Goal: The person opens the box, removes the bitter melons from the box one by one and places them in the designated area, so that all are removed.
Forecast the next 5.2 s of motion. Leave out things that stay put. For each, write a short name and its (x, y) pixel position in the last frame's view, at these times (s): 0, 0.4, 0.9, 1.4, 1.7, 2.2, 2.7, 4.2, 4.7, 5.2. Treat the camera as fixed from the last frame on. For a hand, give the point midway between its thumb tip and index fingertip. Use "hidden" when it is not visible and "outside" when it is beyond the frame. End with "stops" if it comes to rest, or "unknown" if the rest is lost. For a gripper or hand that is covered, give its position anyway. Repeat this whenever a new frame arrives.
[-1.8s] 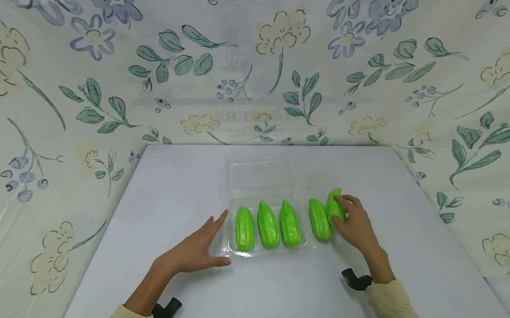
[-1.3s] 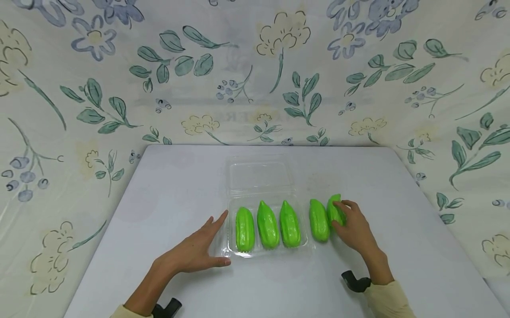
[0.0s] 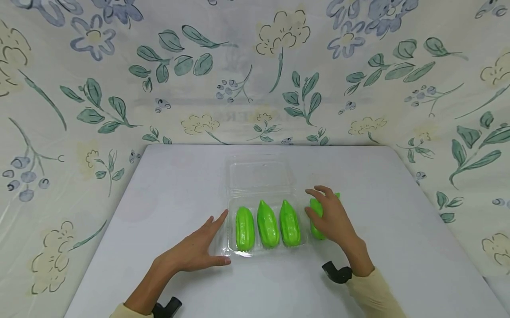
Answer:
green bitter melon: (268, 224) (268, 224) (268, 224) (266, 224) (264, 224) (262, 225) (264, 221) (325, 196) (344, 199) (354, 205)
right hand: (301, 201) (280, 206) (261, 215) (255, 221) (252, 225) (253, 226) (256, 222) (320, 194) (339, 197) (349, 203)

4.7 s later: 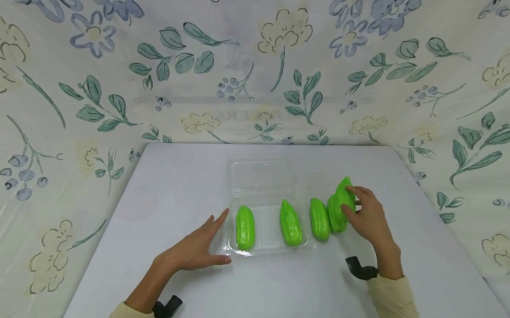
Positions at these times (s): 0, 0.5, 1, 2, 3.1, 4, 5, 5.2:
green bitter melon: (345, 199) (355, 205) (356, 209) (353, 215) stops
right hand: (340, 197) (350, 203) (351, 207) (346, 206) (311, 201) (291, 203) (278, 211) (276, 213)

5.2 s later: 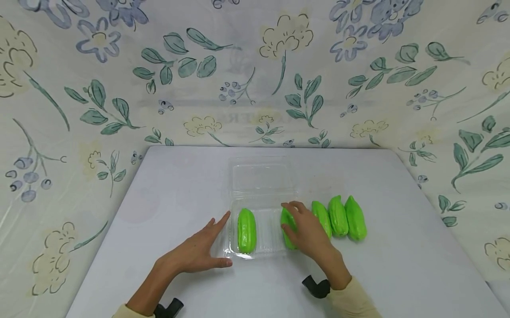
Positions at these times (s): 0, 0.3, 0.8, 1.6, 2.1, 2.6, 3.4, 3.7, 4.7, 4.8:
green bitter melon: (289, 227) (288, 227) (287, 224) (284, 223) (284, 220) (292, 213) (323, 200) (336, 198) (365, 202) (367, 204)
right hand: (277, 216) (276, 218) (273, 223) (273, 224) (273, 221) (282, 212) (316, 195) (330, 194) (360, 195) (362, 197)

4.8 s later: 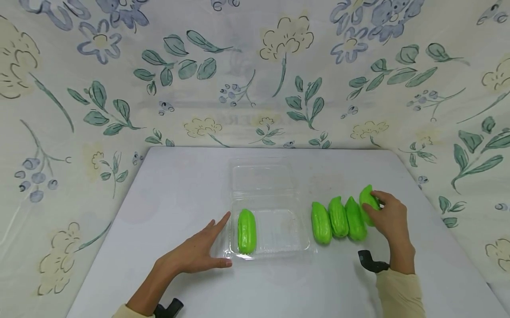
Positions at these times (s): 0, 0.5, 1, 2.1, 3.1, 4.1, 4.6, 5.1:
green bitter melon: (369, 206) (371, 209) (371, 215) (370, 222) hidden (369, 224) stops
right hand: (364, 199) (365, 203) (366, 209) (365, 208) (330, 197) (292, 199) (270, 204) (255, 211)

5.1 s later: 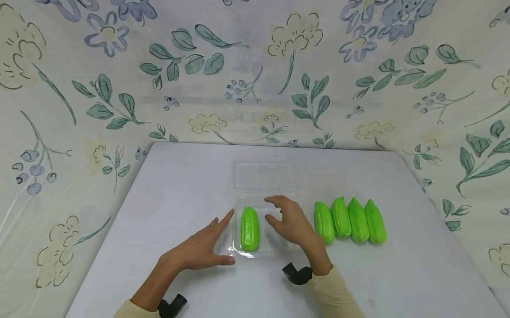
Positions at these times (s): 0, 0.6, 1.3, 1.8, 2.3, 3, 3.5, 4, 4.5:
green bitter melon: (250, 230) (250, 230) (247, 232) (254, 226) (265, 217) (286, 206) (302, 202) (310, 200) (323, 199)
right hand: (260, 209) (244, 217) (238, 224) (244, 218) (255, 209) (278, 198) (294, 195) (304, 193) (318, 191)

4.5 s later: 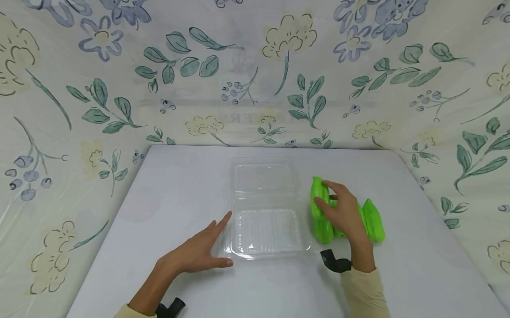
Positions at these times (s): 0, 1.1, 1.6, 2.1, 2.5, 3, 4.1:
green bitter melon: (320, 199) (354, 200) (371, 205) (381, 211) (384, 215) (394, 219) (393, 229)
right hand: (315, 191) (350, 191) (368, 196) (377, 203) (380, 205) (392, 210) (389, 218)

